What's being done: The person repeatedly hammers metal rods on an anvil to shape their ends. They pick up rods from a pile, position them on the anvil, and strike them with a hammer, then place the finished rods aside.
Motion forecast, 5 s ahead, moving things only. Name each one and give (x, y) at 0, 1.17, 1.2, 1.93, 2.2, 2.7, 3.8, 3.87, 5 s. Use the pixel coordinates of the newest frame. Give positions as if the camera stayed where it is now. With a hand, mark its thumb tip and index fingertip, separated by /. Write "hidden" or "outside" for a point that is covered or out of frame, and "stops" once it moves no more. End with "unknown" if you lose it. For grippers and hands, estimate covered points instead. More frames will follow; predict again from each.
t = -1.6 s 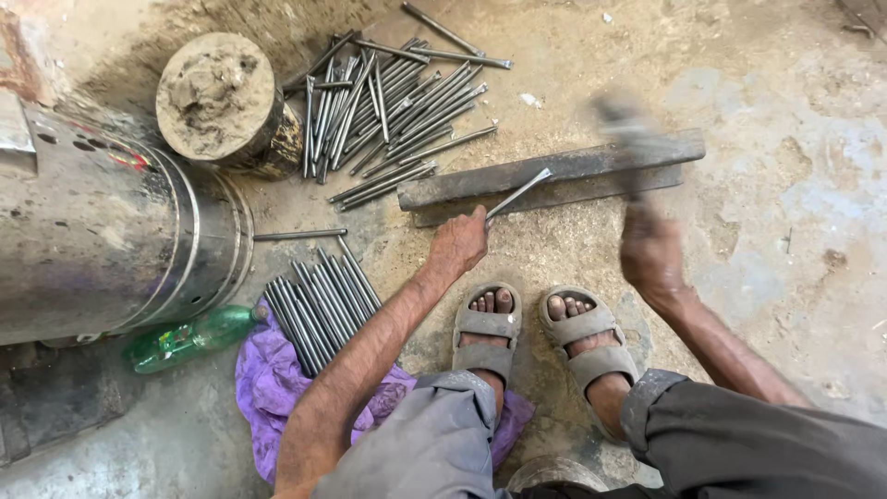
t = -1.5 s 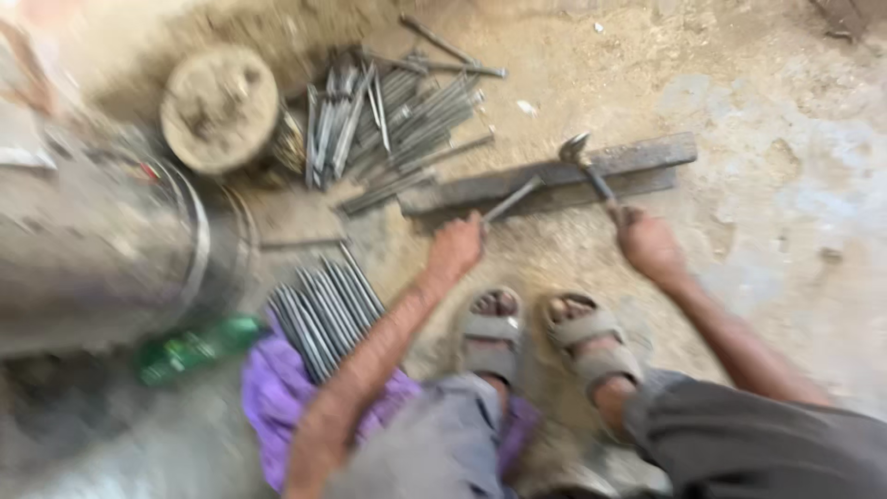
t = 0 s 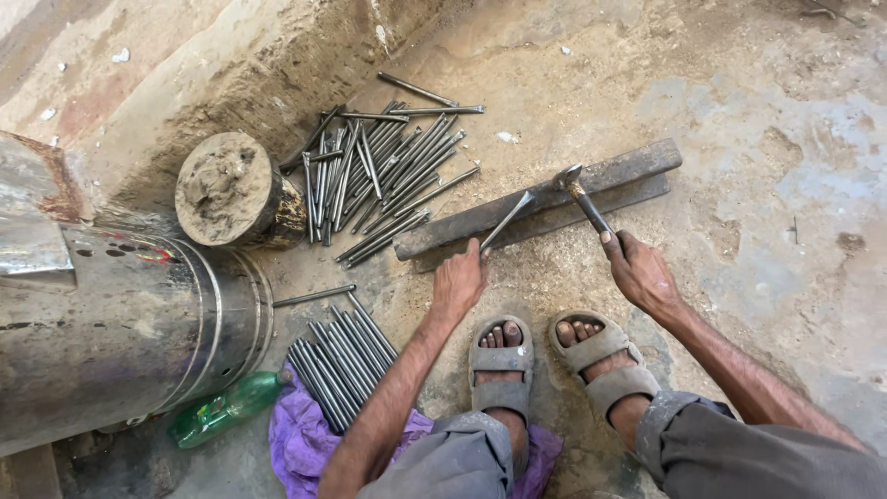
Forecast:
hammer: (590, 211) (619, 148) (608, 156) (591, 199) (587, 199) (580, 181) (604, 196) (606, 183) (614, 211)
steel rod: (503, 223) (502, 217) (503, 214) (481, 284) (494, 234) (509, 222) (506, 217) (510, 218) (430, 195)
left hand: (485, 251)/(476, 258) (470, 243)/(468, 242) (470, 242)/(468, 241) (480, 288)/(473, 283) (481, 259)/(471, 254) (480, 255)/(478, 251) (481, 255)/(480, 237) (481, 257)/(482, 242) (439, 224)/(417, 220)
right hand: (606, 236)/(615, 260) (607, 202)/(613, 197) (609, 203)/(614, 196) (606, 221)/(622, 241) (601, 222)/(614, 241) (602, 222)/(603, 245) (625, 224)/(635, 248) (631, 216)/(635, 243) (630, 239)/(636, 246)

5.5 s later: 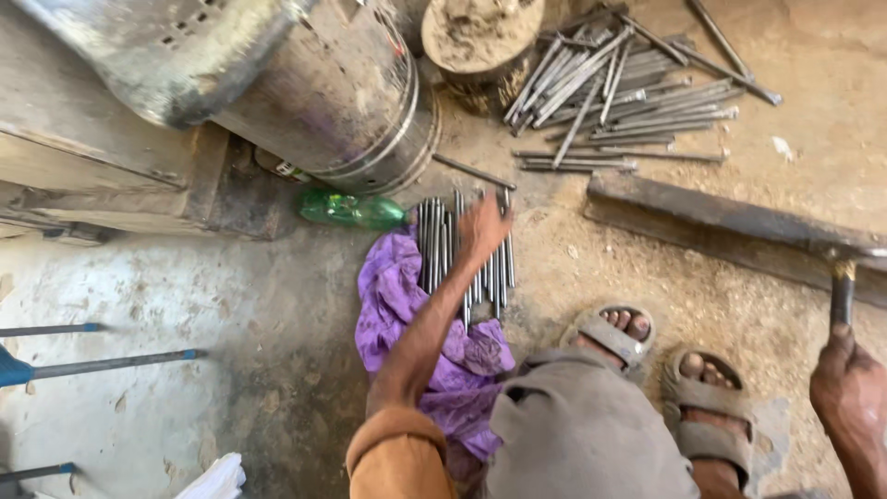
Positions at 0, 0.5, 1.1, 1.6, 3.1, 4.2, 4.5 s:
hammer: (843, 294) (846, 298) (814, 292) (806, 292) (821, 292) outside (807, 267)
steel rod: (509, 241) (515, 239) (685, 228) (676, 321) (706, 227) stops
left hand: (516, 206)/(498, 197) (525, 262)/(510, 257) (666, 288)/(674, 280) (678, 326)/(727, 324) (640, 254)/(640, 237) (646, 249)/(639, 241) (656, 237)/(651, 228)
right hand: (845, 332)/(829, 368) (846, 338)/(829, 373) (820, 325)/(807, 349) (808, 327)/(794, 352) (821, 327)/(808, 343) outside (825, 293)/(812, 319)

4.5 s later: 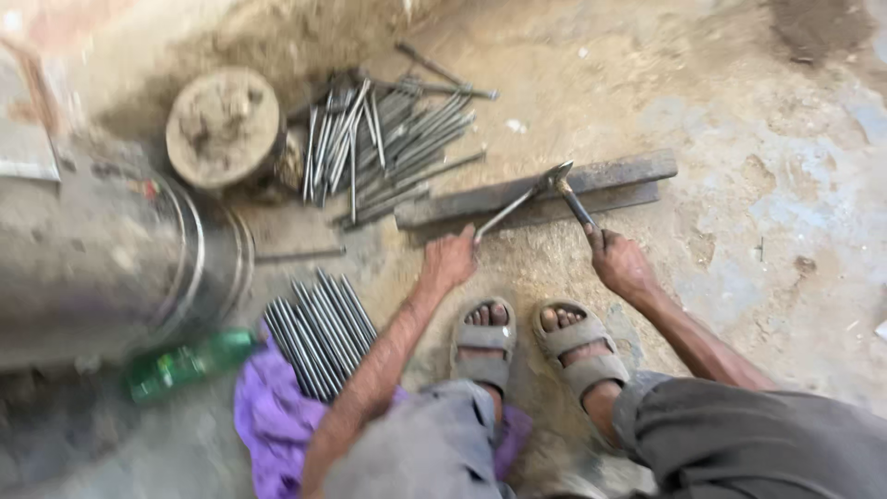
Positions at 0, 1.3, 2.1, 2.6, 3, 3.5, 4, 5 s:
hammer: (577, 205) (659, 167) (570, 179) (561, 196) (579, 203) (553, 211) (609, 147) (563, 212)
steel rod: (502, 215) (507, 216) (488, 216) (485, 207) (482, 240) (486, 212) (488, 210) (473, 278)
left hand: (475, 234)/(469, 229) (474, 242)/(469, 238) (461, 241)/(462, 234) (454, 244)/(456, 222) (471, 254)/(464, 247) (454, 234)/(452, 233) (457, 232)/(452, 234) (469, 285)/(465, 277)
right hand: (595, 218)/(602, 239) (642, 211)/(659, 184) (586, 198)/(592, 187) (574, 223)/(590, 239) (596, 224)/(604, 244) (571, 231)/(579, 249) (603, 196)/(593, 207) (579, 232)/(587, 255)

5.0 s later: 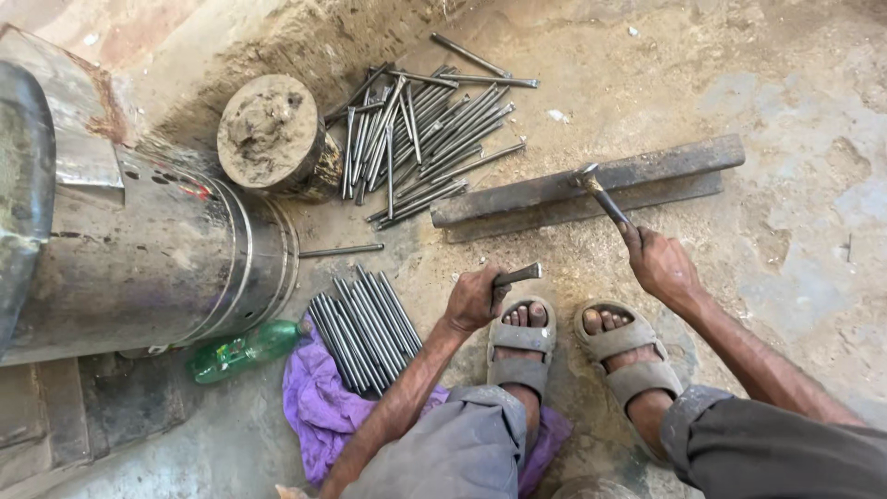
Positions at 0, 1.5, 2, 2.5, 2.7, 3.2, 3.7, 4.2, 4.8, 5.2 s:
hammer: (610, 207) (615, 187) (614, 205) (609, 198) (635, 202) (670, 160) (637, 182) (632, 204) (603, 213) (663, 207)
steel rod: (511, 277) (538, 206) (539, 206) (542, 204) (541, 203) (549, 206) (547, 205) (548, 205) (537, 205) (422, 144)
left hand: (507, 284)/(503, 275) (508, 234)/(505, 229) (507, 233)/(507, 219) (512, 231)/(506, 220) (525, 233)/(514, 225) (527, 236)/(522, 237) (525, 233)/(521, 231) (526, 232)/(521, 230) (515, 232)/(508, 229) (428, 182)/(414, 175)
right hand: (627, 228)/(636, 252) (622, 224)/(624, 231) (631, 230)/(641, 253) (627, 231)/(639, 251) (651, 230)/(660, 255) (666, 206)/(650, 213) (638, 216)/(643, 238) (654, 232)/(669, 252) (627, 237)/(633, 260) (687, 233)/(697, 258)

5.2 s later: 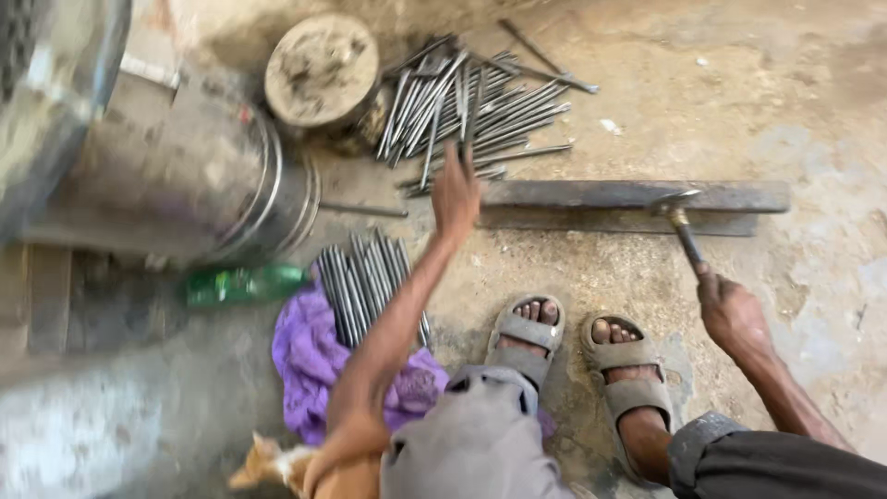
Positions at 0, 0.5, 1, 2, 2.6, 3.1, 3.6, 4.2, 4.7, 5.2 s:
hammer: (687, 240) (685, 286) (694, 285) (691, 194) (758, 140) (689, 176) (680, 212) (675, 224) (668, 229) (664, 233)
steel rod: hidden (414, 290) (429, 277) (570, 209) (570, 214) (563, 212) (555, 208) (577, 211) stops
left hand: (468, 162)/(454, 152) (407, 250)/(384, 243) (435, 293)/(434, 297) (533, 235)/(526, 228) (535, 238)/(528, 234) (528, 238)/(522, 231) (527, 229)/(515, 224) (541, 230)/(534, 224) (541, 236)/(533, 233) (542, 227)/(537, 225)
right hand: (706, 270)/(707, 296) (694, 298)/(694, 335) (703, 299)/(707, 334) (717, 238)/(704, 271) (759, 200)/(741, 239) (709, 223)/(697, 260) (693, 248)/(684, 280) (685, 251)/(681, 293) (685, 236)/(679, 262) (683, 250)/(683, 286)

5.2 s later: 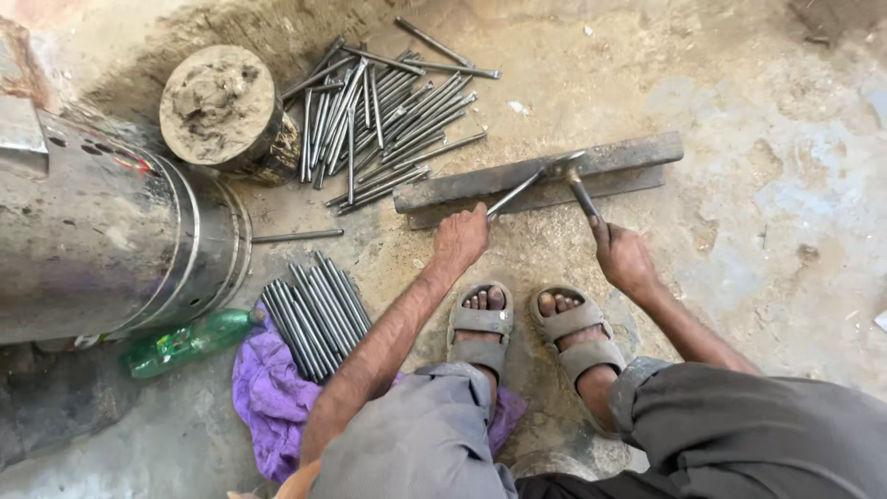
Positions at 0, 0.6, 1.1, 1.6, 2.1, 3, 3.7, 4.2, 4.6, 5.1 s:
hammer: (583, 198) (608, 142) (591, 183) (587, 192) (568, 189) (617, 176) (601, 190) (570, 180) (584, 181) (599, 191)
steel rod: (511, 195) (505, 193) (507, 239) (508, 216) (502, 198) (474, 259) (508, 197) (505, 198) (506, 198) (504, 190)
left hand: (477, 215)/(472, 214) (477, 218)/(471, 217) (488, 246)/(480, 240) (490, 231)/(478, 227) (467, 221)/(462, 218) (467, 257)/(461, 256) (491, 219)/(476, 223) (478, 225)/(470, 221) (473, 223)/(470, 221) (482, 218)/(475, 205)
right hand: (602, 210)/(612, 243) (622, 179)/(628, 206) (602, 204)/(613, 232) (596, 212)/(602, 241) (582, 211)/(590, 228) (628, 205)/(635, 231) (612, 219)/(611, 247) (587, 217)/(589, 231) (599, 220)/(604, 227) (613, 218)/(619, 242)

